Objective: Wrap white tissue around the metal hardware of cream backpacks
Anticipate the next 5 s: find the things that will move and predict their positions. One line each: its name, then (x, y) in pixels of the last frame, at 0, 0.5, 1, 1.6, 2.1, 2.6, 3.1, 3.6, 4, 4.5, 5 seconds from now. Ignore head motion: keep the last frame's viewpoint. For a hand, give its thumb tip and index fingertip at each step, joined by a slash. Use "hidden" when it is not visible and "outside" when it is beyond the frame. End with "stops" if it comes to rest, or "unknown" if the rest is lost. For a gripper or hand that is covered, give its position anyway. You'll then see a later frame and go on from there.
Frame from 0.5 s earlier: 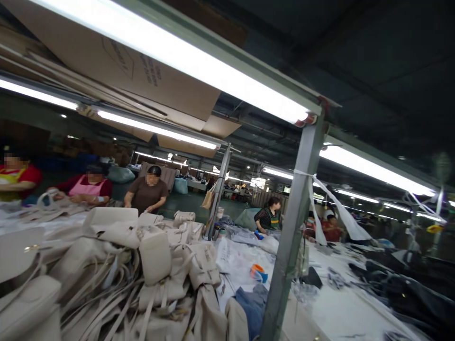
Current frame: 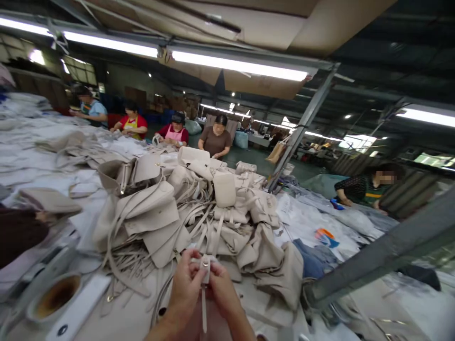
cream backpack with gold buckle and zipper: (203, 313) (210, 306) (204, 311) (193, 333) (191, 333) (194, 324) (195, 321) (196, 321) (195, 317) (197, 315) (199, 313)
left hand: (209, 266)/(202, 256) (215, 278)/(217, 280) (212, 267)/(211, 277) (201, 298)/(195, 302) (194, 318)/(187, 313) (195, 311)/(190, 313) (199, 307)/(188, 311) (195, 326)/(192, 307) (193, 319)/(201, 323) (197, 322)/(205, 323) (200, 329)/(208, 330)
right hand: (199, 266)/(195, 265) (206, 262)/(204, 258) (211, 280)/(209, 283) (198, 304)/(202, 305) (193, 329)/(194, 325) (198, 318)/(199, 316) (194, 323)/(194, 318) (199, 323)/(198, 316) (199, 319)/(199, 315) (202, 332)/(204, 328) (211, 339)/(209, 318)

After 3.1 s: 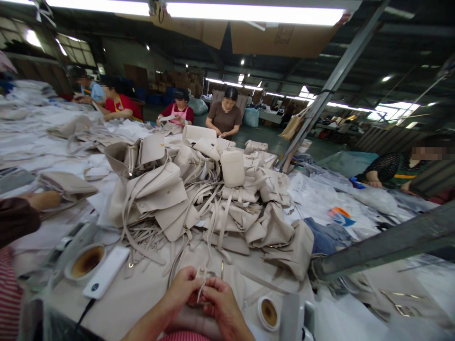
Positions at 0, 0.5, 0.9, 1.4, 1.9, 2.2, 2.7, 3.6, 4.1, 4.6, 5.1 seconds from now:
cream backpack with gold buckle and zipper: (203, 289) (204, 289) (203, 285) (205, 284) (207, 282) (207, 282) (205, 279) (209, 280) (216, 261) (200, 270) (199, 271)
left hand: (206, 278)/(197, 280) (203, 293)/(200, 277) (202, 287)/(209, 290) (205, 290)/(213, 290) (208, 295)/(216, 296) (215, 298)/(220, 295) (215, 284)/(220, 286) (221, 278)/(221, 287) (228, 241)/(227, 250) (193, 273)/(188, 288) (199, 285)/(196, 300)
right hand: (202, 290)/(202, 287) (207, 291)/(206, 284) (207, 287)/(207, 284) (210, 298)/(211, 294) (218, 304)/(217, 287) (219, 309)/(214, 288) (212, 329)/(209, 299) (203, 333)/(198, 320) (213, 312)/(218, 273) (212, 337)/(202, 326) (268, 321)/(265, 308)

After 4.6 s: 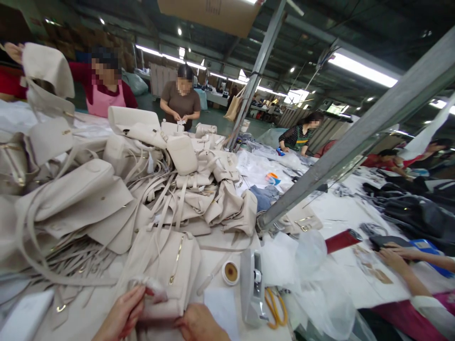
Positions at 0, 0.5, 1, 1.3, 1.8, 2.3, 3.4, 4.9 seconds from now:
white tissue sheet: (222, 311) (222, 311) (222, 311) (222, 311) (217, 324) (215, 312) (215, 318) (207, 311)
left hand: (148, 284)/(147, 301) (159, 292)/(160, 307) (157, 295)/(159, 307) (156, 294)/(161, 307) (157, 297)/(161, 309) (156, 297)/(159, 310) (156, 298)/(159, 310) (183, 332)/(188, 293)
right hand: (184, 328)/(172, 325) (231, 283)/(229, 273) (231, 269)/(234, 265) (229, 288)/(228, 292) (226, 318)/(225, 306) (224, 307)/(224, 297) (226, 304)/(223, 303) (216, 297)/(217, 306)

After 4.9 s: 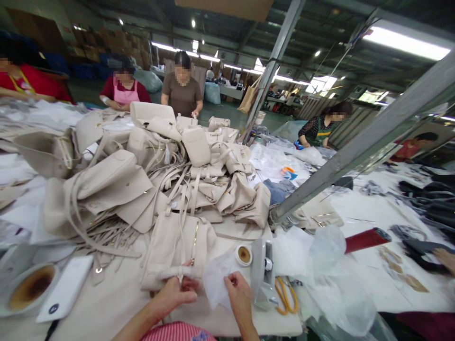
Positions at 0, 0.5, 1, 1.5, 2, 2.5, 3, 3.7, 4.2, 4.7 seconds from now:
white tissue sheet: (219, 278) (206, 280) (204, 284) (207, 279) (202, 277) (199, 283) (206, 281) (201, 292) (196, 306) (185, 307)
left hand: (198, 297)/(202, 269) (193, 283)/(199, 263) (197, 272)/(197, 265) (192, 279)/(198, 263) (197, 280)/(199, 267) (195, 285)/(200, 261) (190, 282)/(198, 264) (190, 293)/(197, 277) (182, 269)/(180, 281) (189, 252)/(186, 256)
right hand: (227, 276)/(227, 283) (222, 275)/(220, 270) (183, 318)/(196, 269) (208, 287)/(202, 277) (199, 298)/(191, 287) (205, 272)/(206, 283) (228, 288)/(223, 283) (215, 274)/(197, 287) (202, 296)/(197, 300) unknown

